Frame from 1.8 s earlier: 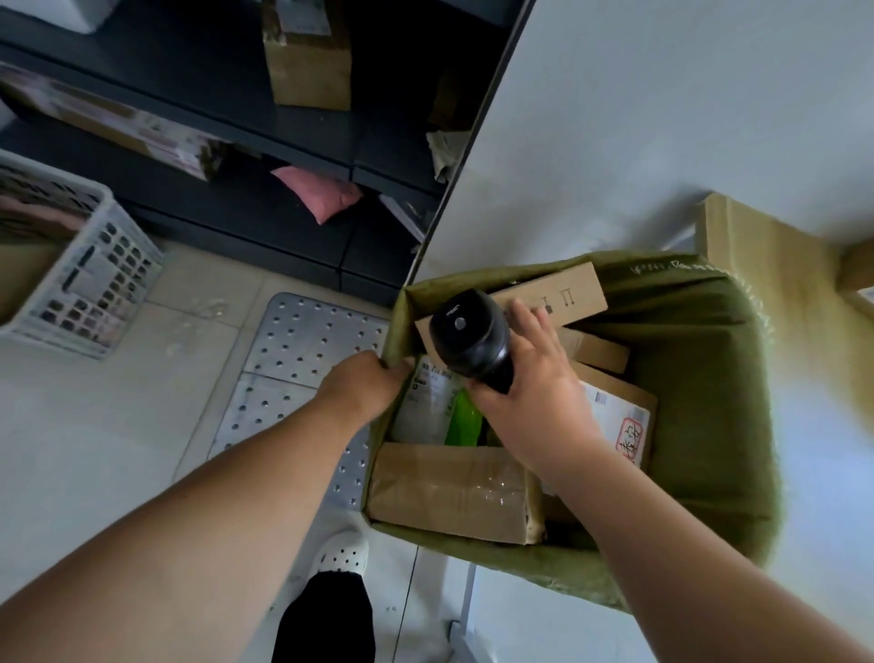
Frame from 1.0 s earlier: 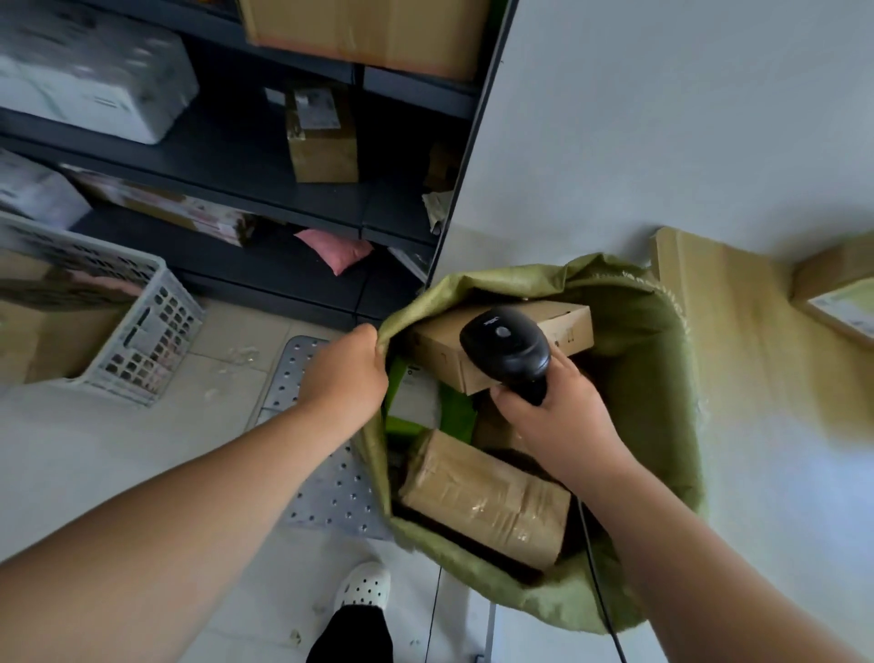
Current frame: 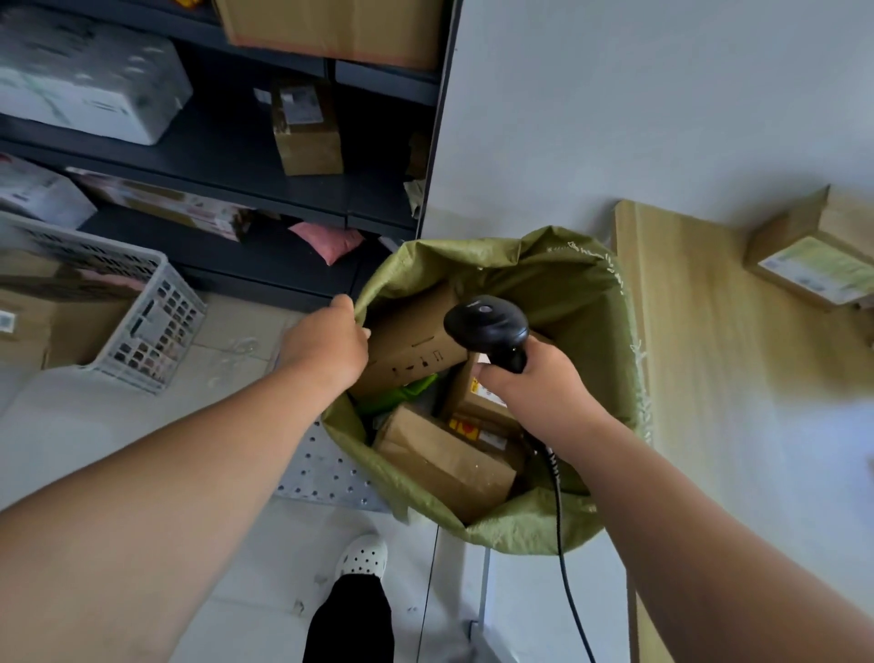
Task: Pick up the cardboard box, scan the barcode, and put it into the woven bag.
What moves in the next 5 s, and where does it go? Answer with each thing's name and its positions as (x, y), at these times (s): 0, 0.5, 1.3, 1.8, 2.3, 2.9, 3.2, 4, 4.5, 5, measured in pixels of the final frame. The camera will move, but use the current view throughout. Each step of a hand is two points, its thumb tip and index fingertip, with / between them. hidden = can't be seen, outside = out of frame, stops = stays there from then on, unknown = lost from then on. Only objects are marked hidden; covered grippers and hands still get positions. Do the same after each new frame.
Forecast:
black handheld barcode scanner: (494, 339) (732, 489) hidden outside outside outside outside outside outside outside
olive green woven bag: (489, 390) (493, 438) stops
cardboard box with zipper tear strip: hidden outside outside outside outside outside outside outside (798, 363) (581, 384)
left hand: (362, 322)/(346, 318) (521, 418)/(493, 344) outside outside outside outside outside outside outside/(793, 378) (622, 460)/(528, 368)
right hand: (476, 364)/(484, 359) (688, 498)/(682, 492) outside outside outside outside outside outside outside outside

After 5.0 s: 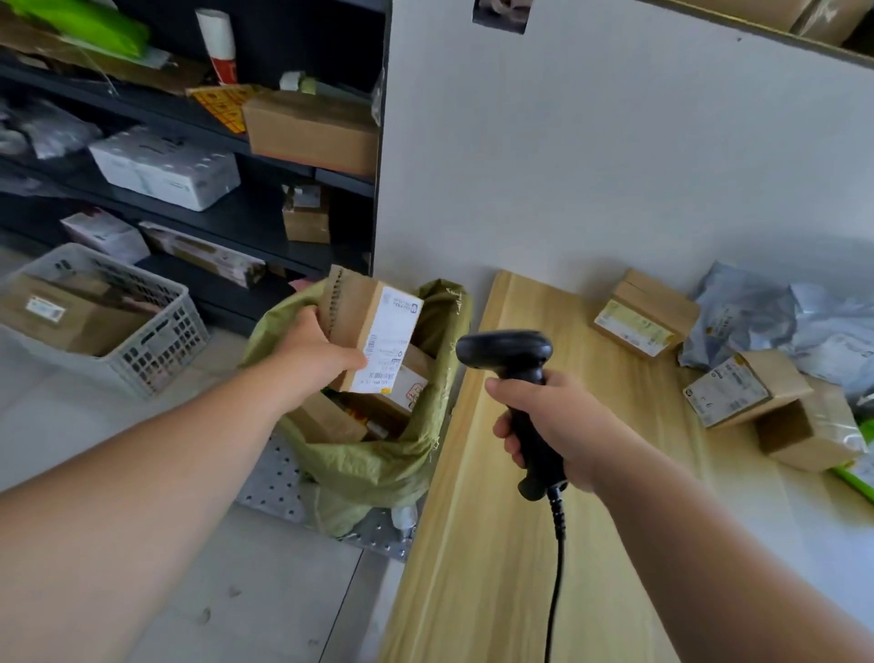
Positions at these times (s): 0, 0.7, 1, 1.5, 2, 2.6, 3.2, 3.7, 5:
black handheld barcode scanner: (522, 388) (511, 402) (536, 415) (809, 484) outside outside (850, 439) (661, 393) (693, 507)
cardboard box with zipper tear strip: (369, 331) (395, 382) stops
cardboard box with label marked 1-6: (744, 388) (744, 388) (744, 388) (744, 388) (744, 388) (729, 401) (690, 406) (482, 367) (420, 363)
left hand: (365, 360)/(331, 311) (384, 404)/(381, 371) (431, 386)/(419, 337) (639, 404)/(622, 340) (815, 417)/(794, 351) (780, 392)/(730, 341) (724, 362)/(692, 408) (497, 320)/(478, 346) (450, 427)/(410, 366)
right hand: (484, 384)/(493, 396) (477, 397)/(485, 403) (501, 409)/(508, 414) (758, 466)/(766, 472) outside outside (815, 415)/(813, 422) (612, 377)/(620, 378) (618, 504)/(624, 520)

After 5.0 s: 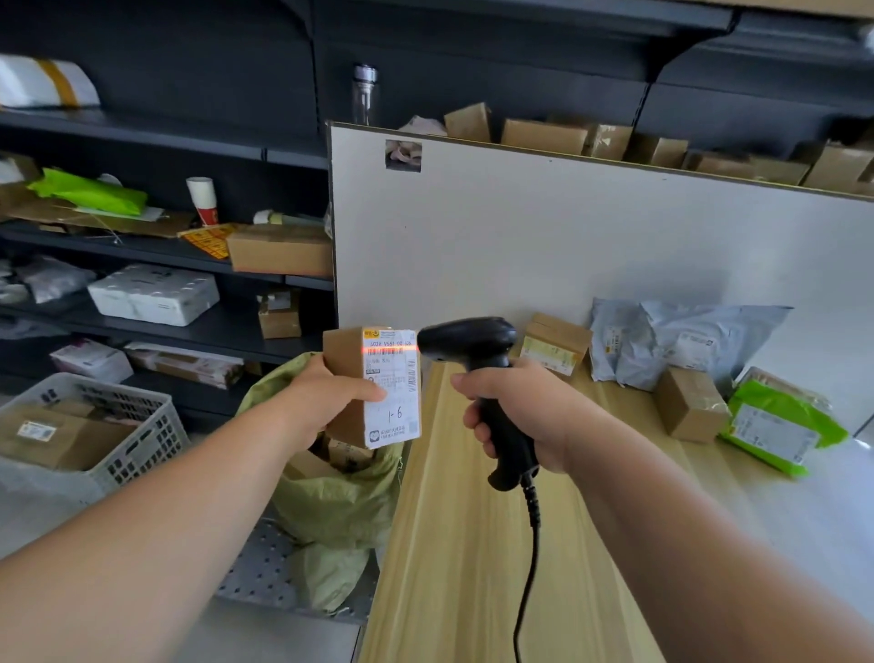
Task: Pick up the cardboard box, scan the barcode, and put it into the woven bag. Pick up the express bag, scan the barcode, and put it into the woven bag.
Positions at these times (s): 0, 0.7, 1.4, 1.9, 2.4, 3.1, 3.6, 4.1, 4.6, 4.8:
black handheld barcode scanner: (489, 380) (386, 359) (398, 400) (691, 594) outside outside outside outside outside (865, 463)
cardboard box with label marked 1-6: (373, 385) (325, 384) (277, 406) stops
bright green express bag: (778, 428) (778, 428) (778, 428) (778, 428) (778, 428) (778, 428) (783, 431) (744, 449) (767, 451) (762, 452)
left hand: (383, 395)/(356, 365) (310, 370)/(289, 345) (344, 386)/(328, 359) (547, 486)/(535, 415) outside outside/(863, 380) (825, 416)/(777, 379) (755, 433)/(721, 407) (776, 442)/(737, 418) (770, 454)/(770, 443)
right hand: (453, 385)/(462, 397) (358, 355)/(369, 365) (374, 397)/(384, 404) (636, 563)/(652, 577) outside outside outside (855, 451)/(864, 456) (856, 453)/(864, 457) (841, 454)/(843, 456)

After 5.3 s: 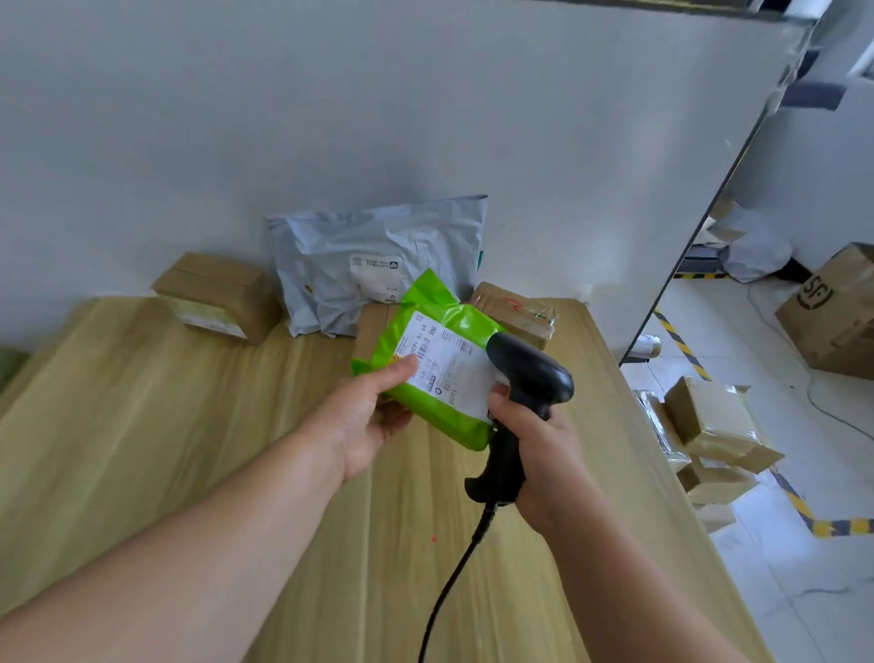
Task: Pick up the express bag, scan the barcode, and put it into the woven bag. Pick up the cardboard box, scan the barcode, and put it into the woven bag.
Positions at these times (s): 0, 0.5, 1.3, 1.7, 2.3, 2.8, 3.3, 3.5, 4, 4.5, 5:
black handheld barcode scanner: (520, 405) outside hidden hidden outside outside outside outside outside hidden hidden
bright green express bag: (440, 361) outside outside outside outside outside outside outside stops
left hand: (420, 367)/(417, 367) outside unknown
right hand: (489, 399)/(488, 391) outside unknown

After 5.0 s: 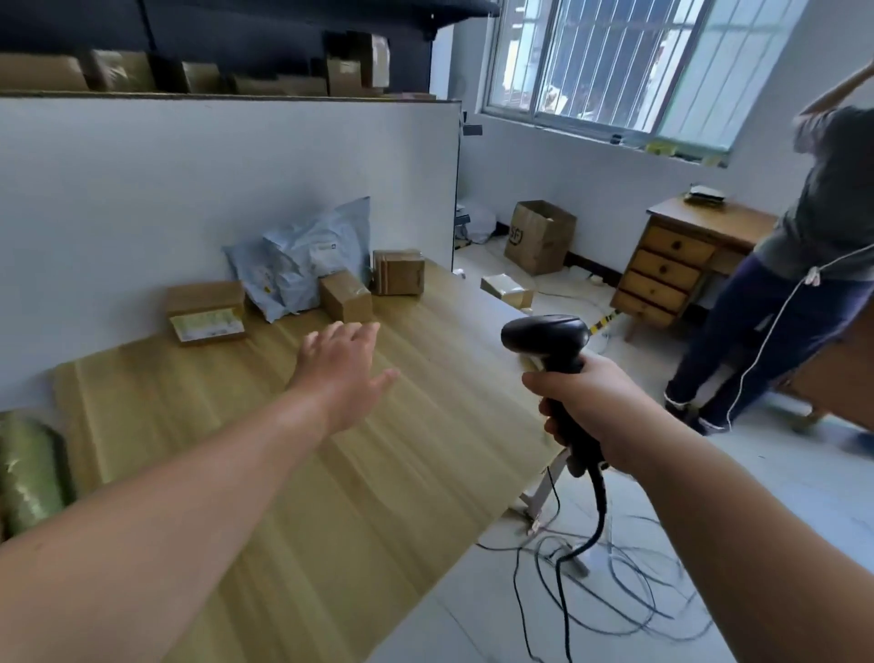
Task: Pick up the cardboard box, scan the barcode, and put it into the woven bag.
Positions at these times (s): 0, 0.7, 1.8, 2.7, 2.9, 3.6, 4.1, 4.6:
black handheld barcode scanner: (560, 375) (497, 237) (448, 250) (462, 295) (444, 293) (458, 272) (396, 288) (130, 388)
taped cardboard box with red mark: (399, 272) (399, 272) (410, 274) (398, 316) (371, 309) (338, 341) (275, 370) outside
left hand: (398, 360)/(372, 313) (419, 244)/(393, 224) (401, 254)/(394, 259) (367, 292)/(362, 309) (349, 310)/(352, 316) (327, 313)/(301, 303) (258, 335)/(224, 330) outside
right hand: (521, 378)/(531, 381) (481, 239)/(484, 242) (436, 250)/(438, 252) (441, 298)/(441, 301) (422, 298)/(422, 295) (439, 290)/(453, 292) (377, 304)/(387, 308) (83, 415)/(113, 416)

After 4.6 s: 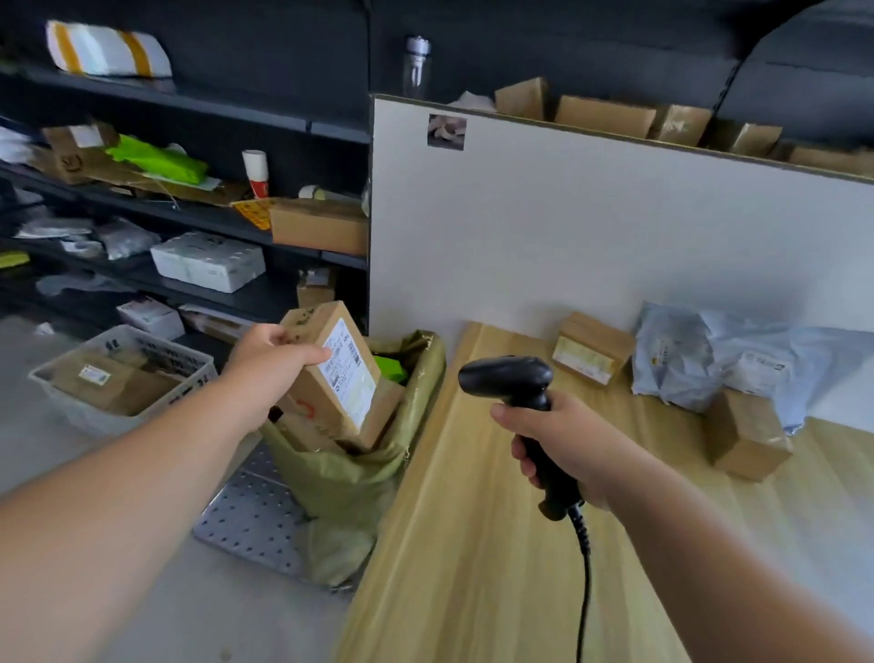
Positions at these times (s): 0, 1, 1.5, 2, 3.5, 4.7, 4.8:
black handheld barcode scanner: (527, 413) (397, 370) (435, 374) (682, 447) (835, 483) (636, 424) (651, 411)
small cardboard box with clear tape: (747, 433) (747, 433) (747, 433) (747, 433) (706, 440) (490, 393) (483, 418)
left hand: (332, 347)/(299, 329) (326, 398)/(300, 364) (351, 359)/(339, 363) (563, 396)/(556, 367) (732, 433)/(691, 429) (486, 411)/(476, 377) (477, 419)/(480, 393)
right hand: (488, 410)/(499, 423) (376, 365)/(385, 377) (411, 368)/(420, 381) (645, 431)/(653, 441) (813, 463)/(809, 466) (578, 418)/(601, 404) (592, 406)/(609, 398)

